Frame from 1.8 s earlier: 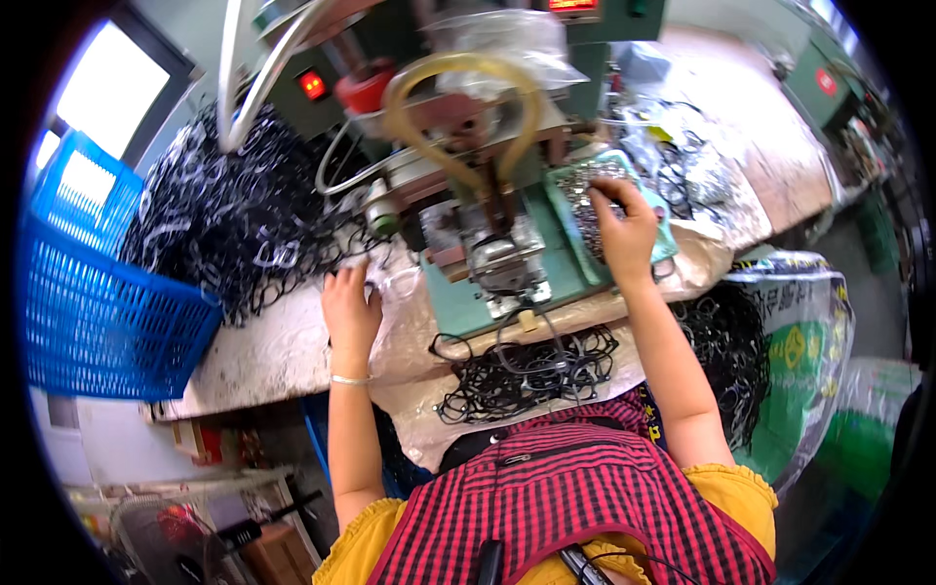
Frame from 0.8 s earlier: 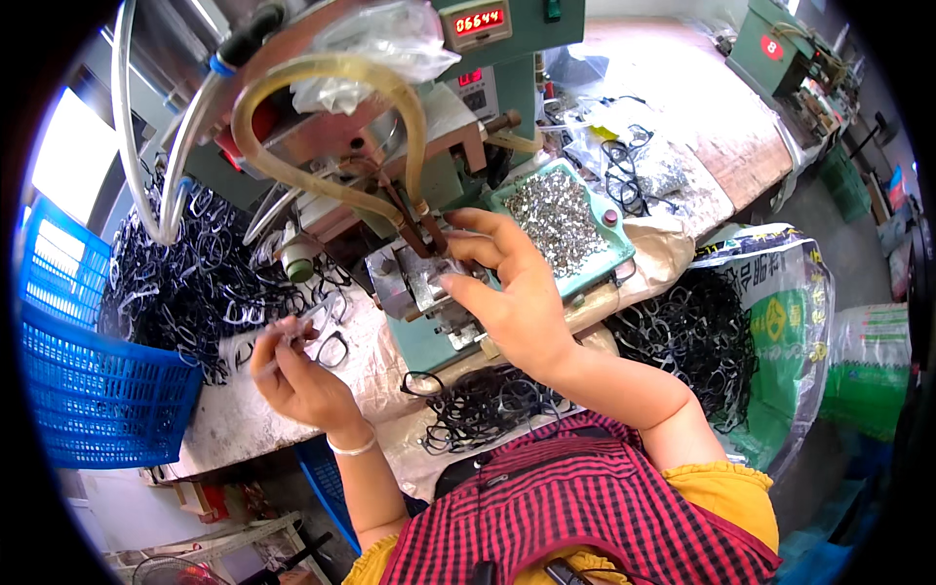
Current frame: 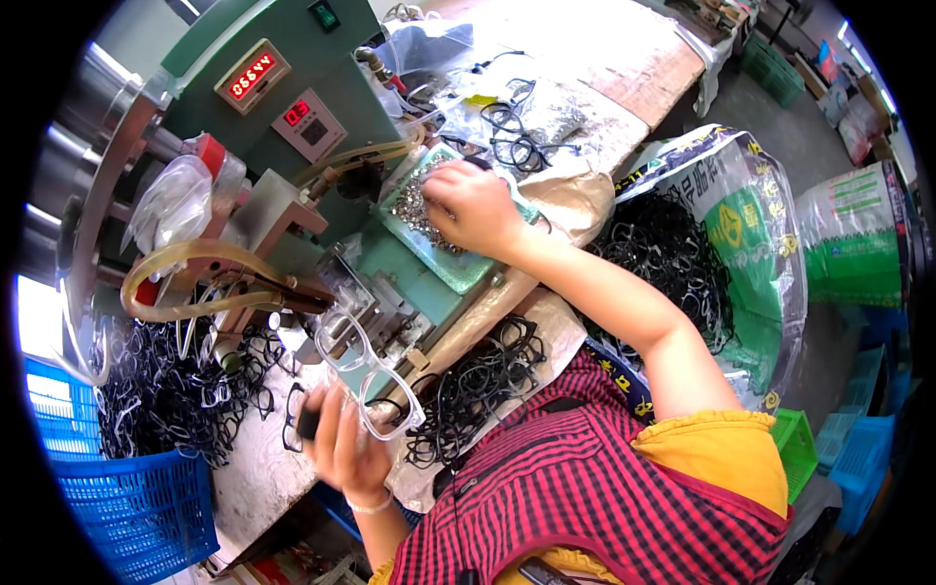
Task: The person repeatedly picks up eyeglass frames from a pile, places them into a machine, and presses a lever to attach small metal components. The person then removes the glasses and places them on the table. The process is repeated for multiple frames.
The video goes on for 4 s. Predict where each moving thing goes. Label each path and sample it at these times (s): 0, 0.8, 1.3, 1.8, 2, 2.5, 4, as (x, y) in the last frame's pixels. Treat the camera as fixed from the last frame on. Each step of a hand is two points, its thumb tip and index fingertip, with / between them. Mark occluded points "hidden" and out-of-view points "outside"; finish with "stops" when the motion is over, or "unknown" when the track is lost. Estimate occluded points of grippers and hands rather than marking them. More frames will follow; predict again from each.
black eyeglass frame: hidden (273, 414) (276, 372) (199, 434) (372, 389) hidden (380, 365)
left hand: (369, 418)/(348, 401) (277, 428)/(269, 423) (277, 381)/(277, 383) (183, 420)/(210, 393) (361, 356)/(384, 365) (363, 339)/(393, 344) (231, 426)/(228, 413)
right hand: (431, 206)/(429, 192) (507, 213)/(508, 203) (347, 285)/(342, 260) (330, 312)/(318, 264) (405, 239)/(400, 218) (446, 205)/(442, 203) (339, 293)/(332, 236)

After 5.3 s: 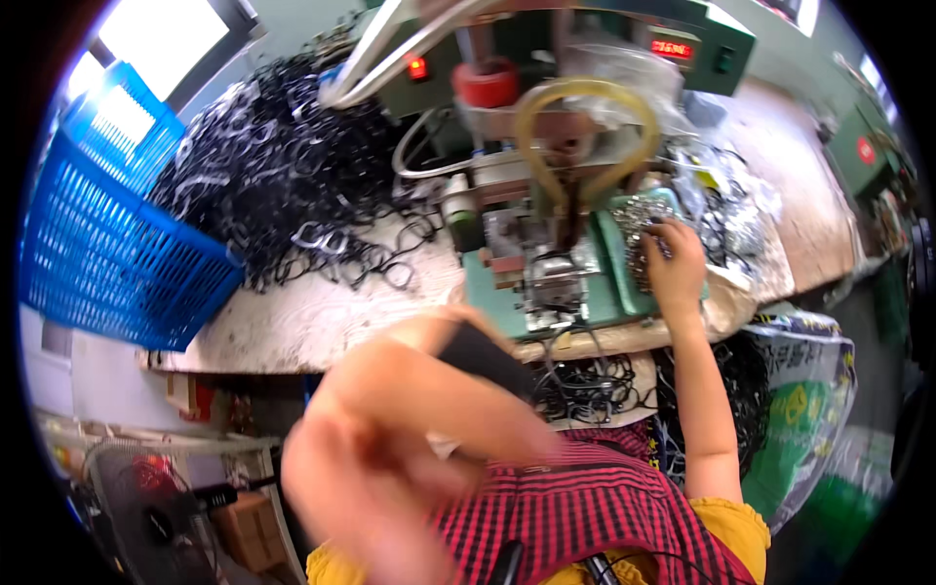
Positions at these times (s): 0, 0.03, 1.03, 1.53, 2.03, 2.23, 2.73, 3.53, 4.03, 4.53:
black eyeglass frame: hidden hidden (398, 251) (363, 234) (439, 295) (399, 243) (547, 320) (573, 311) stops
left hand: (483, 408)/(478, 365) (493, 445)/(497, 396) (396, 276)/(400, 269) (312, 205)/(346, 195) (448, 271)/(460, 270) (376, 209)/(410, 210) (562, 296)/(586, 314) outside/(654, 560) (519, 575)/(539, 581) (377, 485)/(391, 489)
right hand: (644, 237)/(648, 230) (646, 232)/(650, 226) (583, 242)/(583, 230) (558, 244)/(589, 192) (562, 270)/(584, 209) (561, 246)/(585, 198) (642, 251)/(649, 235) (633, 240)/(633, 228) (667, 271)/(668, 261) (581, 236)/(597, 205)

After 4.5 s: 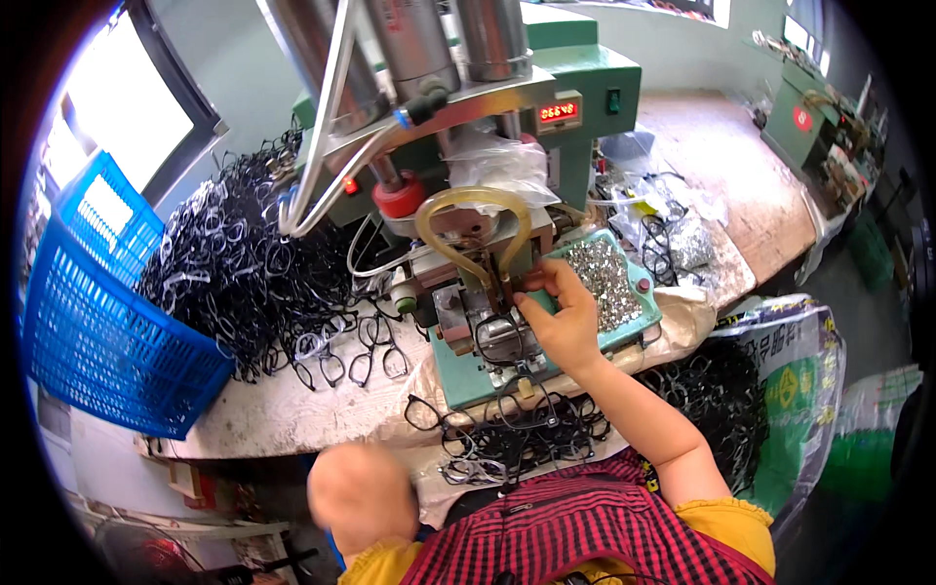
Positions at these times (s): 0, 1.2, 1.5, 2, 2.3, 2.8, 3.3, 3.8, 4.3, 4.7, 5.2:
clear eyeglass frame: (316, 342) (316, 342) (316, 342) (297, 354) (329, 341) (328, 349) (307, 339) (517, 400) (522, 391) (511, 388) (517, 399)
black eyeglass frame: hidden hidden hidden hidden hidden hidden (343, 365) (499, 351) (475, 352) (445, 366) (477, 345)
left hand: (374, 525)/(386, 527) (526, 376)/(504, 372) (521, 372)/(502, 375) (290, 362)/(288, 362) (324, 335)/(319, 347) (310, 354)/(309, 354) (320, 352)/(314, 343) (498, 420)/(511, 416) (500, 417)/(515, 409) (491, 424)/(509, 410) (485, 433)/(506, 412)
right hand: (520, 296)/(529, 265) (600, 281)/(603, 277) (569, 286)/(564, 276) (597, 277)/(594, 265) (592, 284)/(592, 275) (522, 301)/(524, 277) (500, 321)/(509, 272) (587, 296)/(590, 286) (589, 280)/(590, 275) (594, 275)/(594, 270) (595, 293)/(591, 286)

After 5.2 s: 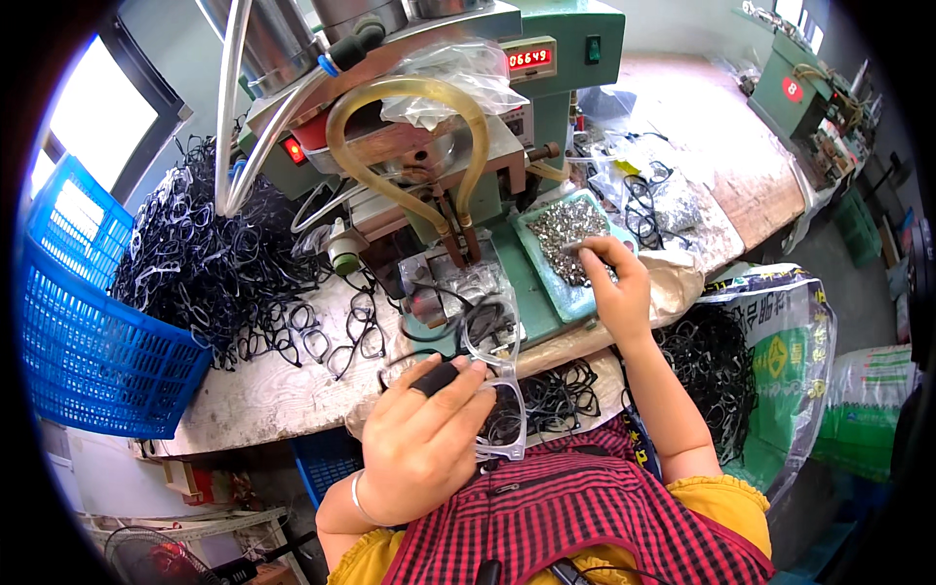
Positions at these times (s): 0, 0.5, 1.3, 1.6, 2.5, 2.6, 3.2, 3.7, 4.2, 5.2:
clear eyeglass frame: (497, 380) (492, 364) (494, 352) (523, 416) (520, 381) (494, 432) hidden hidden (500, 357) (483, 369)
black eyeglass frame: (453, 314) (461, 310) (423, 321) (480, 379) (499, 335) (487, 343) (475, 328) (482, 334) (482, 334) (477, 321)
black eyeglass frame: (417, 369) (434, 358) (399, 368) (409, 409) hidden hidden (493, 409) (497, 382) (504, 382) (483, 397)
small metal piece: (576, 247) (556, 266) (552, 276) (549, 284) (518, 282) (554, 246) (609, 225) hidden hidden hidden
left hand: (464, 413)/(486, 390) (457, 410)/(476, 382) (538, 414)/(535, 393) (559, 479)/(541, 448) (517, 388)/(520, 358) (515, 389)/(527, 362) (497, 372)/(521, 339) (437, 388)/(404, 344) (506, 395)/(485, 348) (476, 373)/(473, 349)
right hand: (582, 256)/(577, 249) (563, 276)/(559, 269) (564, 273)/(559, 269) (570, 279)/(557, 277) (539, 269)/(534, 263) (573, 246)/(569, 241) (616, 219)/(614, 220) (609, 257)/(608, 253) (572, 249)/(572, 237) (479, 269)/(488, 226)

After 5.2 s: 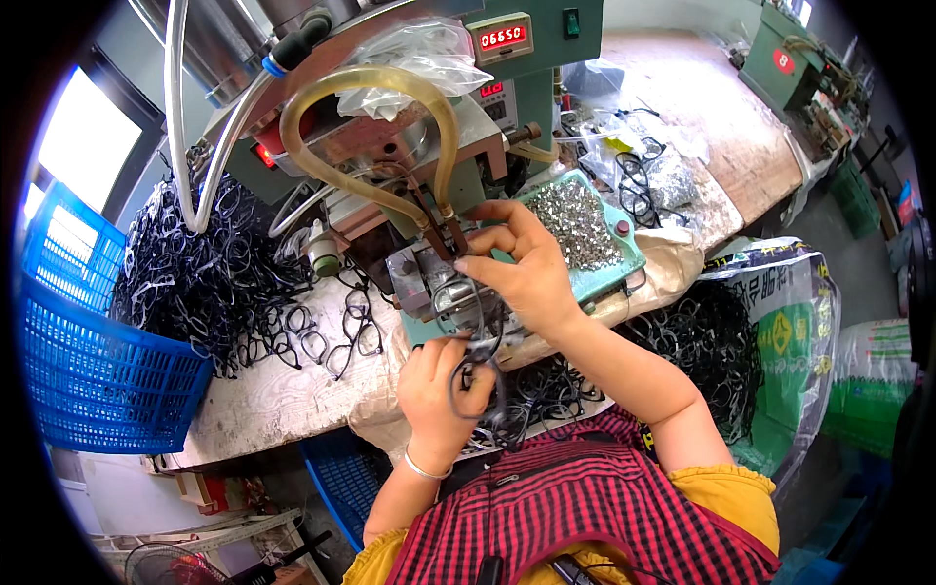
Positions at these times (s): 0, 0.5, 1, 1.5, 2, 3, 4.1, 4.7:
clear eyeglass frame: (475, 366) (494, 376) (496, 368) (499, 361) (504, 383) (484, 339) (534, 414) (534, 414)
black eyeglass frame: (468, 314) (473, 368) (480, 363) (466, 357) (519, 353) hidden hidden hidden
black eyeglass frame: (480, 392) (474, 355) (468, 312) (463, 311) (463, 311) hidden hidden hidden
left hand: (473, 367)/(467, 343) (488, 350)/(501, 334) (486, 364)/(471, 339) (502, 406)/(504, 391) (523, 401)/(531, 417) (487, 311)/(510, 337) (333, 335)/(335, 329) (302, 333)/(288, 314)
right hand: (466, 261)/(473, 216) (569, 245)/(571, 231) (574, 233)/(581, 227) (548, 223)/(547, 213) (545, 264)/(540, 250) (562, 245)/(563, 231) (556, 213)/(556, 201) (555, 263)/(549, 249)

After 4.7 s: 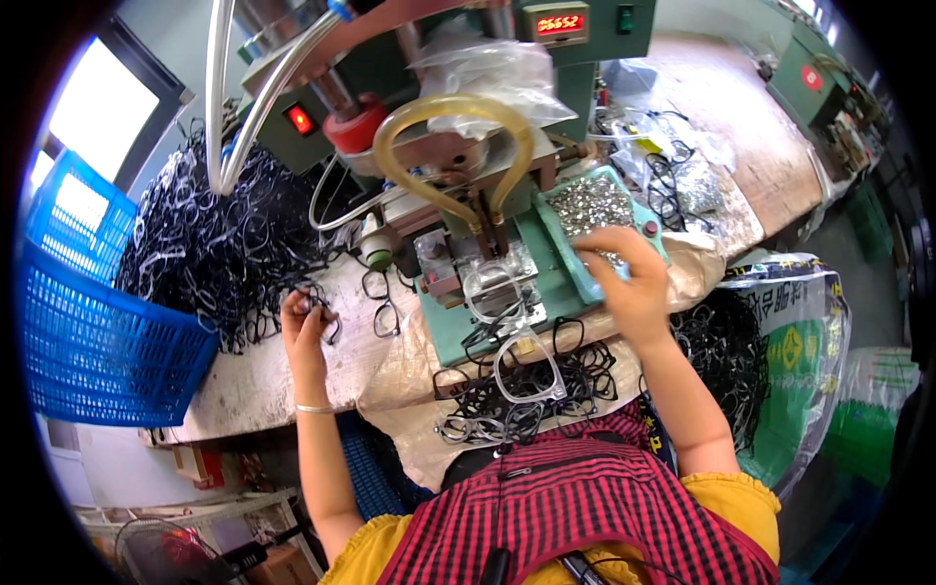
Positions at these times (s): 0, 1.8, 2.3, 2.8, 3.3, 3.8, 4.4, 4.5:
black eyeglass frame: (313, 310) (513, 328) (513, 328) (513, 328) hidden hidden hidden hidden
black eyeglass frame: hidden (282, 327) (321, 324) (365, 313) (339, 247) (508, 322) stops
left hand: (316, 310)/(302, 290) (278, 323)/(278, 314) (331, 323)/(326, 318) (343, 308)/(347, 311) (320, 260)/(329, 235) (498, 337)/(509, 330) (430, 367)/(439, 353) (337, 374)/(329, 362)
right hand: (588, 258)/(583, 243) (595, 219)/(593, 210) (635, 254)/(634, 244) (518, 248)/(526, 212) (493, 254)/(506, 208) (578, 243)/(577, 222) (581, 226)/(582, 216) (615, 228)/(609, 224)

